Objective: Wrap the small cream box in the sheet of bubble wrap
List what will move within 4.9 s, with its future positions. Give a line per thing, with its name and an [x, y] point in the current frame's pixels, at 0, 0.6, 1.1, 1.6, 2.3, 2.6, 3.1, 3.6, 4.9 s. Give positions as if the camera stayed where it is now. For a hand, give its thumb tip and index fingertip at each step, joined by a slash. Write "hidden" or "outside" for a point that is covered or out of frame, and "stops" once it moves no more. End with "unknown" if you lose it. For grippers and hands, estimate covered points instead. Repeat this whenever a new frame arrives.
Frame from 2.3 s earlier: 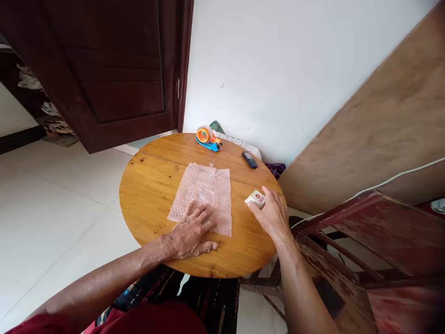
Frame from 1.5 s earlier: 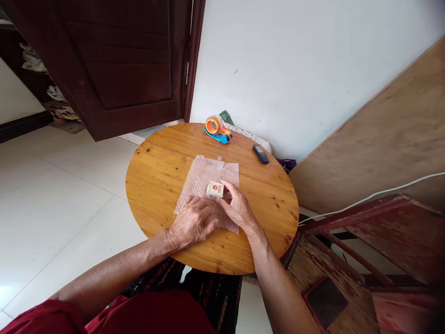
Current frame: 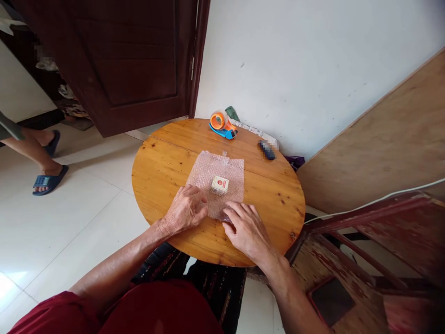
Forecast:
sheet of pinkish bubble wrap: [216, 185] [217, 178] [217, 178] [218, 181] [223, 181] [223, 180] [224, 183] [224, 183] [215, 176]
left hand: [205, 207]/[205, 205] [215, 200]/[217, 202] [214, 200]/[215, 200] [214, 199]/[215, 201] [219, 184]/[219, 185] [221, 185]/[218, 187] [219, 189]/[218, 189] [220, 188]/[218, 188] [208, 184]/[205, 183]
right hand: [227, 221]/[219, 215] [230, 200]/[227, 206] [224, 192]/[218, 181] [219, 196]/[219, 185] [229, 192]/[229, 180] [230, 186]/[232, 191] [230, 189]/[232, 194] [234, 188]/[238, 191] [222, 193]/[217, 194]

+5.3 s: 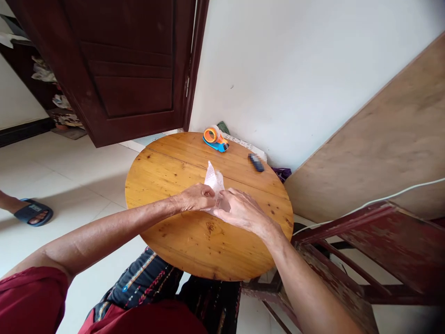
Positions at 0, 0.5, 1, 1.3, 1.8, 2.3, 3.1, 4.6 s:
sheet of pinkish bubble wrap: [214, 185] [224, 196] [222, 195] [218, 195] [214, 189] [214, 185] [217, 192] [218, 188]
left hand: [212, 205]/[215, 202] [212, 203]/[216, 200] [212, 205]/[214, 204] [212, 206]/[212, 206] [217, 207]/[217, 206] [214, 207]/[217, 192] [213, 209]/[217, 187] [213, 208]/[222, 202]
right hand: [217, 208]/[219, 200] [231, 207]/[234, 212] [229, 205]/[230, 202] [225, 201]/[230, 187] [221, 202]/[221, 190] [222, 207]/[211, 188] [223, 196]/[219, 184] [218, 183]/[220, 183]

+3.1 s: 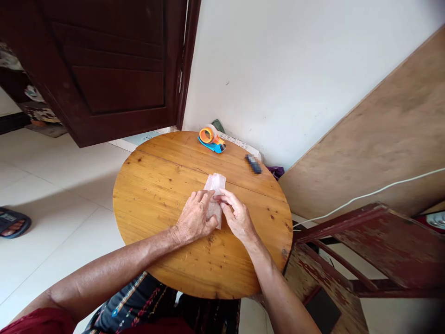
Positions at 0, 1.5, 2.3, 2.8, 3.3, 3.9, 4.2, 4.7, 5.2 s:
small cream box: hidden hidden [212, 220] [211, 210] [210, 209] [211, 210] [211, 210] [210, 209] hidden
sheet of pinkish bubble wrap: [215, 199] [216, 194] [211, 220] [212, 208] [210, 208] stops
left hand: [211, 217]/[215, 193] [211, 217]/[220, 210] [208, 215]/[207, 210] [210, 220]/[214, 203] [212, 216]/[213, 198] [209, 206]/[208, 190] [208, 202]/[207, 190] [204, 204]/[207, 195] [208, 209]/[210, 207]
right hand: [222, 203]/[217, 189] [216, 190]/[218, 188] [214, 228]/[212, 216] [214, 206]/[211, 205] [214, 197]/[212, 197] [214, 200]/[207, 201] [214, 209]/[207, 201] [212, 214]/[207, 203] [212, 213]/[209, 207]

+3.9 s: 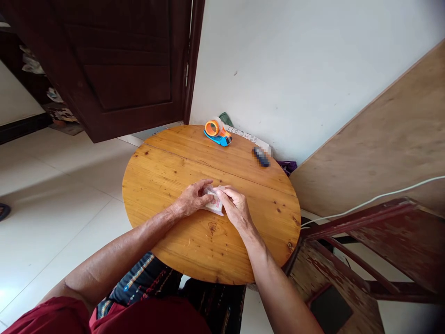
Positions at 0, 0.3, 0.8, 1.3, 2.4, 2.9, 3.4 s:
left hand: [213, 197]/[213, 182] [213, 193]/[213, 182] [208, 195]/[212, 186] [212, 200]/[214, 198] [208, 198]/[214, 198] [192, 187]/[197, 181] [144, 185]/[139, 173]
right hand: [218, 191]/[212, 192] [218, 200]/[212, 192] [216, 205]/[211, 194] [216, 203]/[213, 198] [213, 205]/[215, 197] [214, 203]/[213, 194] [217, 200]/[216, 191]

